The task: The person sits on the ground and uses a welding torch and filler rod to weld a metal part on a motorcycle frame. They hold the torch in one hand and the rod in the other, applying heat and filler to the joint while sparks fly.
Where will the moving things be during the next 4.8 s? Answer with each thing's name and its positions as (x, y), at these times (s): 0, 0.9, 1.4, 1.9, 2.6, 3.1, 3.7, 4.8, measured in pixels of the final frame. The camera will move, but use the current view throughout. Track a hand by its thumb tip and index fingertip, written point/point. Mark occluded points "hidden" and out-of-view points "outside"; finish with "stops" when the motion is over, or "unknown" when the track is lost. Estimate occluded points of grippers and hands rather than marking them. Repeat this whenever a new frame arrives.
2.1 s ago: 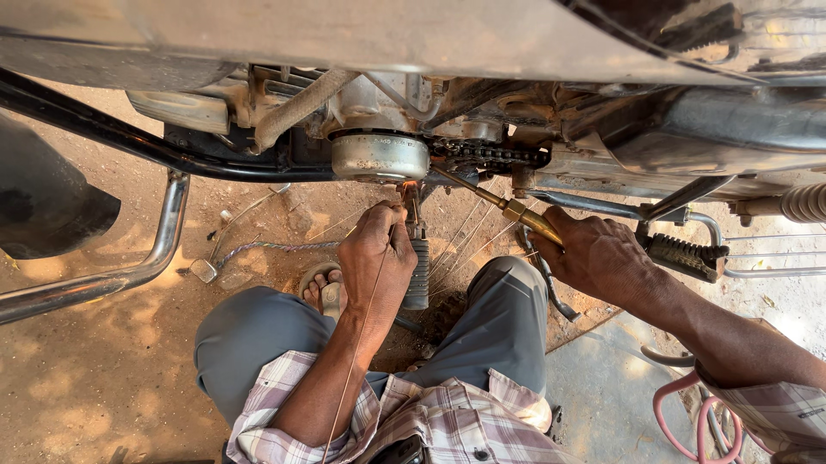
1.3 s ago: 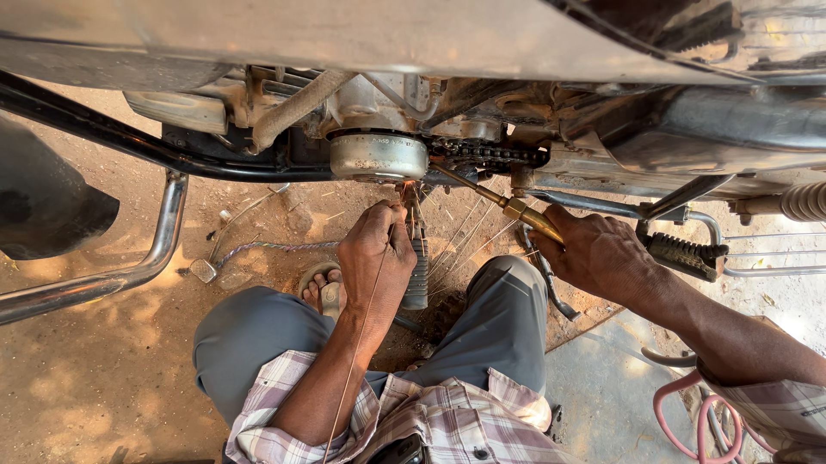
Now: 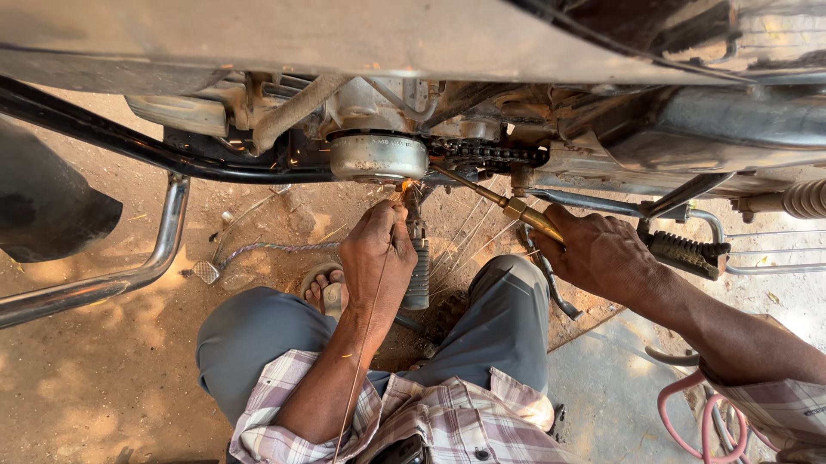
brass gas welding torch: (514, 209) (512, 207) (511, 207) (511, 207) (509, 208) (510, 207) (555, 246) (517, 248)
thin copper-coloured filler rod: (369, 325) (371, 324) (373, 325) (372, 325) (373, 325) (368, 332) (253, 399) hidden
left hand: (402, 213)/(400, 209) (401, 213)/(401, 209) (401, 212)/(398, 205) (401, 212)/(398, 204) (401, 211)/(399, 208) (396, 224)/(396, 222) (354, 252)/(370, 234) unknown
right hand: (533, 239)/(548, 217) (534, 239)/(546, 216) (531, 239)/(546, 219) (530, 238)/(547, 219) (530, 240)/(546, 221) (530, 240)/(546, 219) (571, 280)/(587, 264) (536, 277)/(547, 267)

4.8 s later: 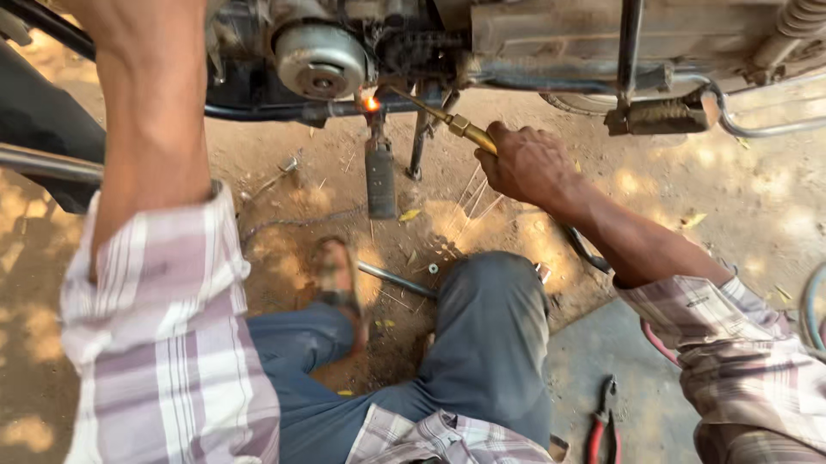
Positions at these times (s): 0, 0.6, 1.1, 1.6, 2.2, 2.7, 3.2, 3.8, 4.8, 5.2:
brass gas welding torch: (461, 126) (445, 146) (443, 140) (429, 121) (430, 118) (439, 128) (444, 125) (446, 126) (446, 124) (439, 127)
thin copper-coloured filler rod: hidden hidden (150, 52) (247, 162) (276, 219) (264, 210) (255, 199) (244, 207) (246, 203) (250, 198)
right hand: (484, 152)/(498, 147) (467, 175)/(485, 177) (458, 172)/(478, 173) (439, 151)/(466, 145) (439, 146)/(466, 134) (448, 156)/(475, 145) (453, 156)/(480, 150) (458, 155)/(482, 146) (459, 155)/(485, 149) (449, 157)/(476, 154)

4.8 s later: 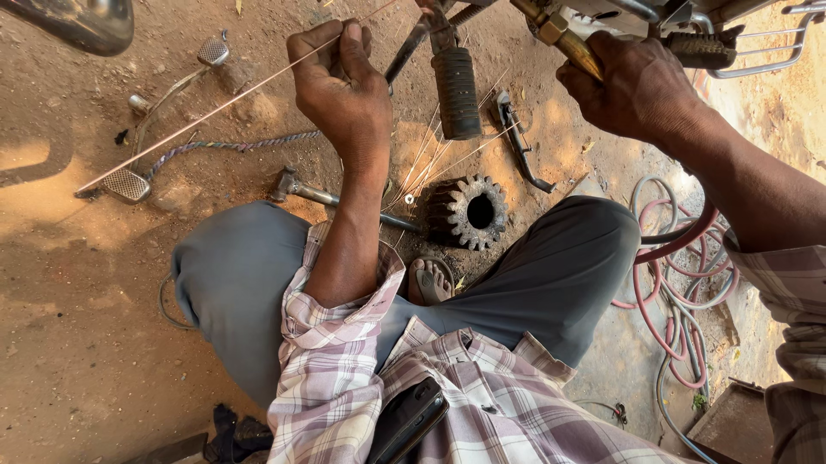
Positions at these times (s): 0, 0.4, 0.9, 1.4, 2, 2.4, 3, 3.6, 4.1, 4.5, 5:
thin copper-coloured filler rod: (239, 97) (247, 89) (251, 88) (258, 92) (260, 97) (262, 94) (265, 93) (267, 92) (270, 90) (274, 91) (279, 87)

